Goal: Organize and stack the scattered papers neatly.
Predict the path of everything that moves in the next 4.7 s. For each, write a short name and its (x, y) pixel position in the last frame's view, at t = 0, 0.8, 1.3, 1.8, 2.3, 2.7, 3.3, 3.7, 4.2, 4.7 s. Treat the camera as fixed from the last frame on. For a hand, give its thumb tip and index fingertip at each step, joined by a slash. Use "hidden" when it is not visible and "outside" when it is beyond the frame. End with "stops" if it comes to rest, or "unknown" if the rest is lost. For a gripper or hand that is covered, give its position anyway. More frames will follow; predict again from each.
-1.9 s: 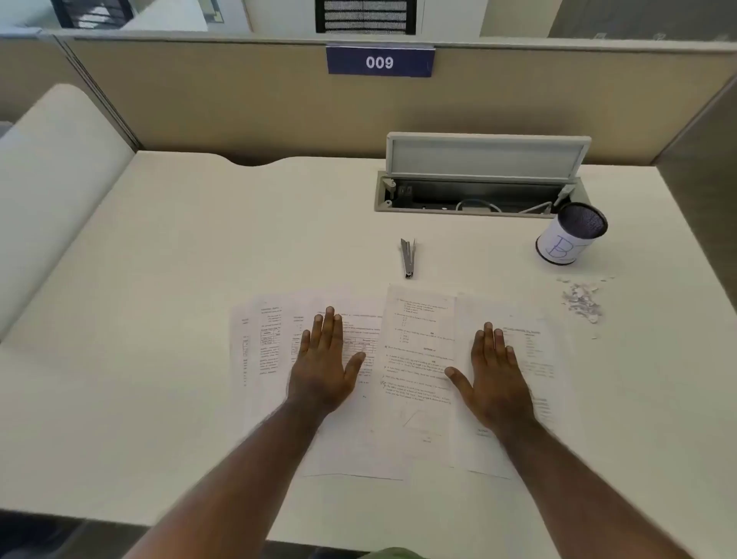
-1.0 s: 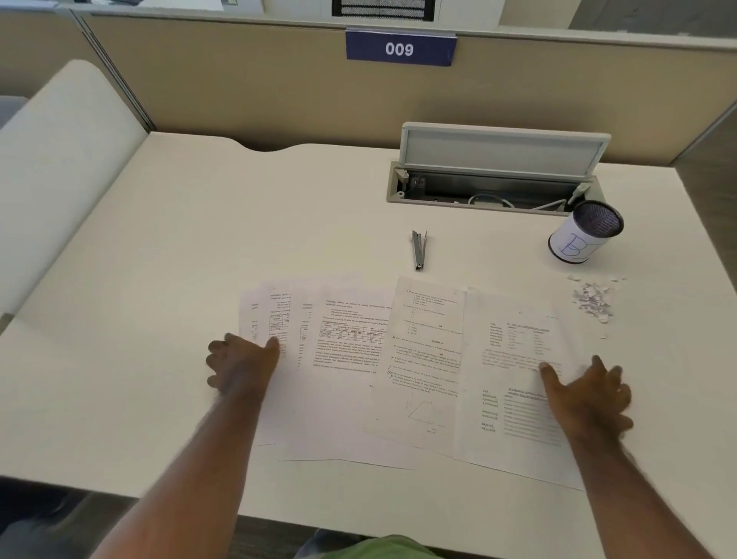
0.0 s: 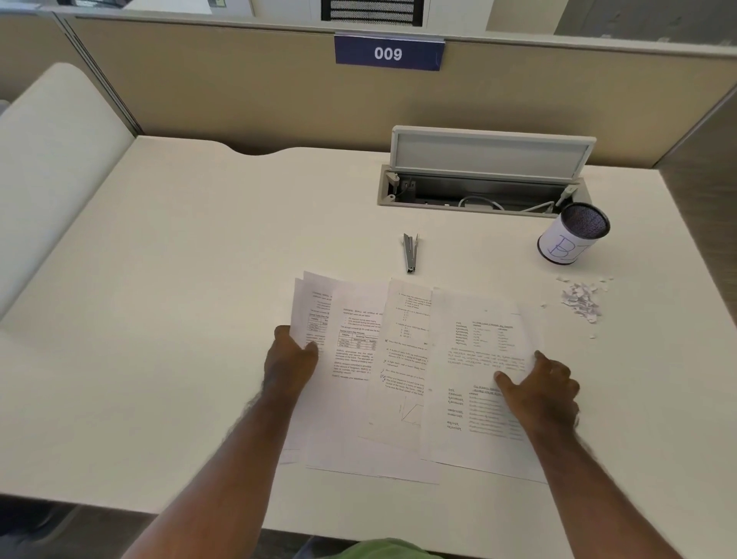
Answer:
stack of printed white papers: (412, 380) (422, 386) (421, 356) (431, 254) (418, 286) (406, 285) (404, 279) (391, 281) (393, 305) (416, 316)
left hand: (311, 345)/(294, 334) (380, 359)/(372, 347) (380, 341)/(384, 327) (362, 259)/(376, 242) (361, 276)/(371, 257) (348, 272)/(360, 257) (341, 273)/(359, 261) (326, 275)/(342, 267) (343, 326)/(349, 311) (324, 293)/(335, 285)
right hand: (498, 376)/(541, 360) (450, 381)/(476, 349) (459, 358)/(492, 329) (481, 293)/(477, 281) (460, 293)/(463, 285) (457, 299)/(457, 300) (450, 285)/(446, 283) (454, 304)/(451, 297) (461, 333)/(457, 317) (498, 315)/(489, 309)

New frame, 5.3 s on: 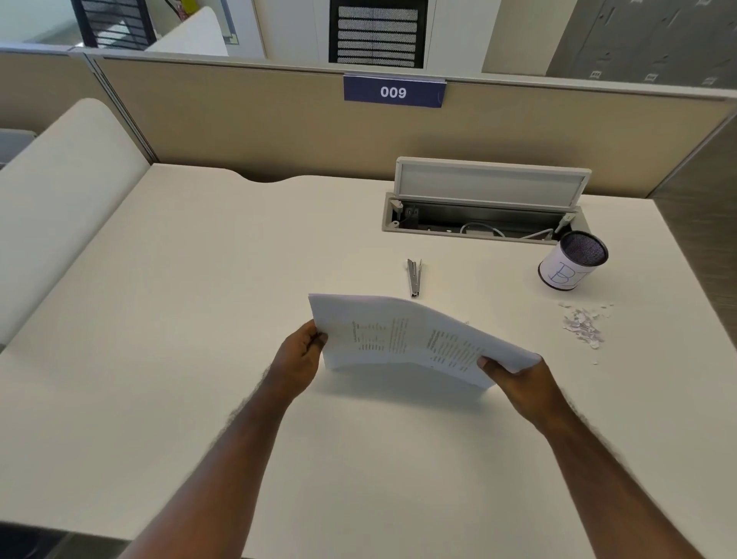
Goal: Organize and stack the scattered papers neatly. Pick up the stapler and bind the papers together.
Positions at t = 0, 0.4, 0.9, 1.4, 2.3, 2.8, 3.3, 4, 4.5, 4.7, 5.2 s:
stack of printed white papers: (415, 340) (419, 340) (412, 385) (408, 383) (339, 385) (329, 379) (333, 378) (351, 374) (366, 377) (372, 380) (372, 380)
small silver stapler: (413, 278) (413, 278) (413, 278) (413, 278) (413, 278) (403, 262) (385, 238) (385, 265) (351, 264) (349, 264) (347, 270)
left hand: (318, 339)/(336, 328) (318, 323)/(332, 321) (368, 299)/(372, 309) (345, 313)/(354, 315) (305, 328)/(314, 341) (294, 326)/(303, 340) (305, 315)/(314, 329) (334, 308)/(344, 320) (346, 308)/(356, 322) (349, 312)/(360, 324) (351, 315)/(362, 328)
right hand: (480, 359)/(481, 349) (484, 358)/(486, 347) (455, 365)/(446, 365) (453, 379)/(442, 371) (428, 299)/(429, 288) (414, 275)/(420, 268) (398, 258)/(395, 256) (392, 296)/(395, 279) (374, 291)/(380, 293) stops

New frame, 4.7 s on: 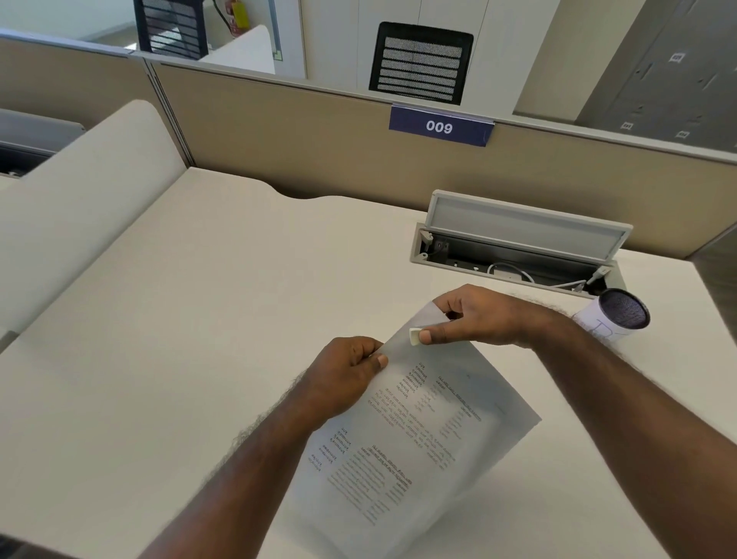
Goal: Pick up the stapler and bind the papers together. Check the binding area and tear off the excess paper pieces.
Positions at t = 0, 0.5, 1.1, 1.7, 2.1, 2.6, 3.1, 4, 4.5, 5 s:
stack of printed white papers: (401, 432) (400, 432) (396, 435) (354, 416) (357, 410) (391, 383) (465, 363) (488, 341) (568, 369) (547, 450)
small silver stapler: (427, 332) (425, 336) (423, 327) (468, 342) hidden hidden hidden hidden hidden hidden
left hand: (382, 354)/(393, 368) (384, 357)/(395, 373) (380, 360)/(390, 376) (319, 356)/(333, 363) (315, 350)/(327, 358) (342, 318)/(354, 323) (370, 280)/(382, 265) (382, 295)/(412, 279) (356, 229)/(298, 145) (595, 344)/(585, 292)
right hand: (417, 334)/(415, 337) (418, 336)/(416, 339) (419, 332)/(421, 338) (453, 331)/(474, 349) (452, 347)/(458, 351) (544, 341)/(461, 339) (547, 359)/(526, 346) (687, 248)/(684, 186) (675, 294)/(633, 289) (638, 329)/(640, 345)

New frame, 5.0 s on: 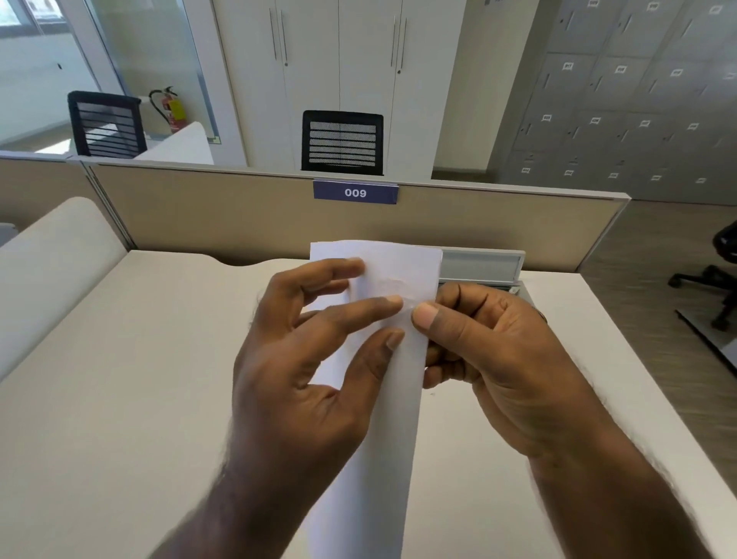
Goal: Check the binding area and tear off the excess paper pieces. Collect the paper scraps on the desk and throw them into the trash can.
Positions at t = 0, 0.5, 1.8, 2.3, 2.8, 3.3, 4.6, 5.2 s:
stack of printed white papers: (371, 403) (371, 385) (347, 364) (320, 366) (290, 385) (270, 382) stops
left hand: (391, 332)/(387, 303) (375, 335)/(375, 312) (257, 314)/(258, 273) (237, 344)/(248, 324) (226, 380)/(242, 363) (210, 383)/(227, 367) (279, 396)/(263, 363) (392, 402)/(370, 369)
right hand: (406, 318)/(410, 327) (414, 325)/(397, 332) (417, 316)/(436, 277) (366, 367)/(360, 356) (334, 386)/(329, 374) (315, 378)/(305, 372) (328, 415)/(351, 380) (418, 419)/(443, 385)

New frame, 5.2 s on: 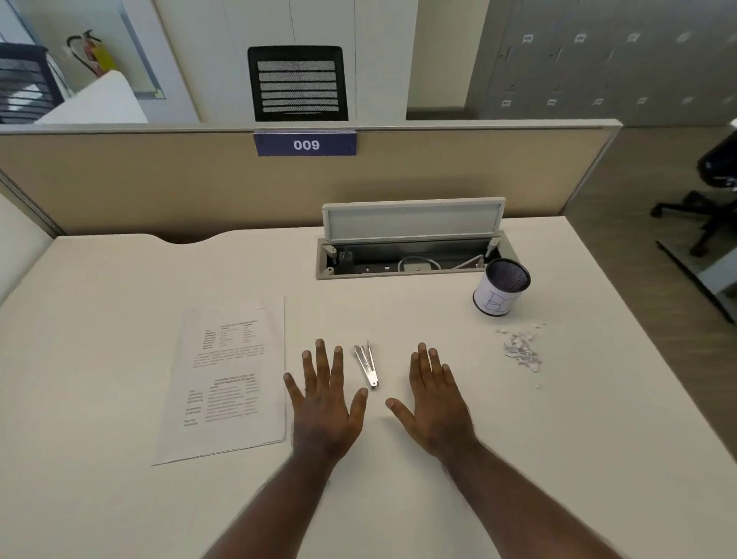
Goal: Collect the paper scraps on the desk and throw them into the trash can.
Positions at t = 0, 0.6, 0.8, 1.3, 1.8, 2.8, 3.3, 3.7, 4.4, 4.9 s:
pile of small white paper scraps: (522, 350) (522, 350) (522, 350) (522, 345) (513, 354) (522, 358) (522, 358) (522, 358) (527, 364) (526, 371)
left hand: (364, 386)/(338, 351) (440, 372)/(419, 335) (445, 366)/(426, 330) (464, 365)/(455, 333) (471, 367)/(455, 340) (470, 368)/(457, 339) (468, 370)/(456, 343) (470, 365)/(456, 340) (512, 363)/(512, 343) (505, 363)/(507, 361)
right hand: (394, 399)/(421, 358) (488, 377)/(516, 349) (508, 367)/(535, 341) (514, 359)/(529, 315) (525, 358)/(513, 354) (503, 279)/(504, 273) (502, 276)/(500, 271) (563, 290)/(560, 297) (546, 371)/(525, 347) (529, 376)/(525, 378)

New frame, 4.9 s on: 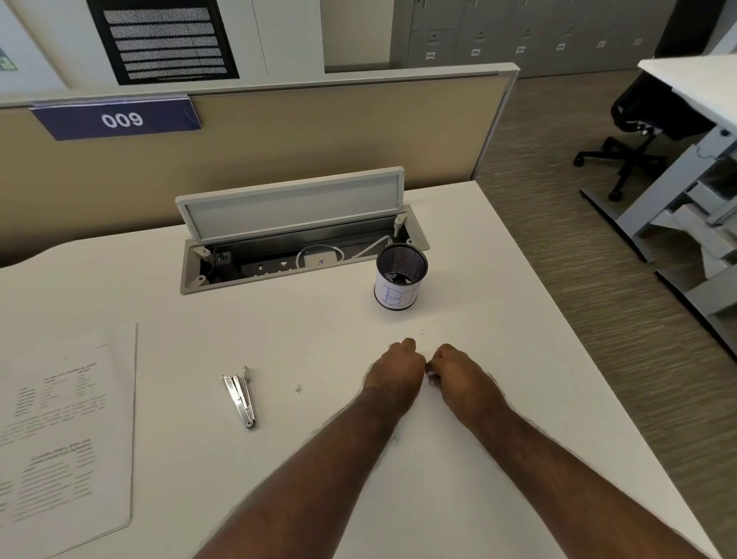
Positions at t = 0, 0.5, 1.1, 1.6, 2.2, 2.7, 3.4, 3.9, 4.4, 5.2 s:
pile of small white paper scraps: (430, 373) (424, 363) (409, 255) (399, 278) stops
left hand: (404, 369)/(409, 364) (408, 358)/(413, 363) (403, 254)/(404, 259) (360, 265)/(366, 241) (288, 408)/(299, 392) (285, 396)/(295, 395) (360, 291)/(365, 299) (389, 257)/(394, 258) (354, 389)/(337, 356) (346, 405)/(330, 369)
right hand: (434, 378)/(430, 380) (422, 364)/(423, 369) (409, 260)/(412, 262) (414, 251)/(410, 243) (430, 384)/(430, 342) (418, 399)/(404, 393) (418, 294)/(415, 291) (407, 256)/(403, 256) (430, 351)/(422, 332) (404, 403)/(400, 405)

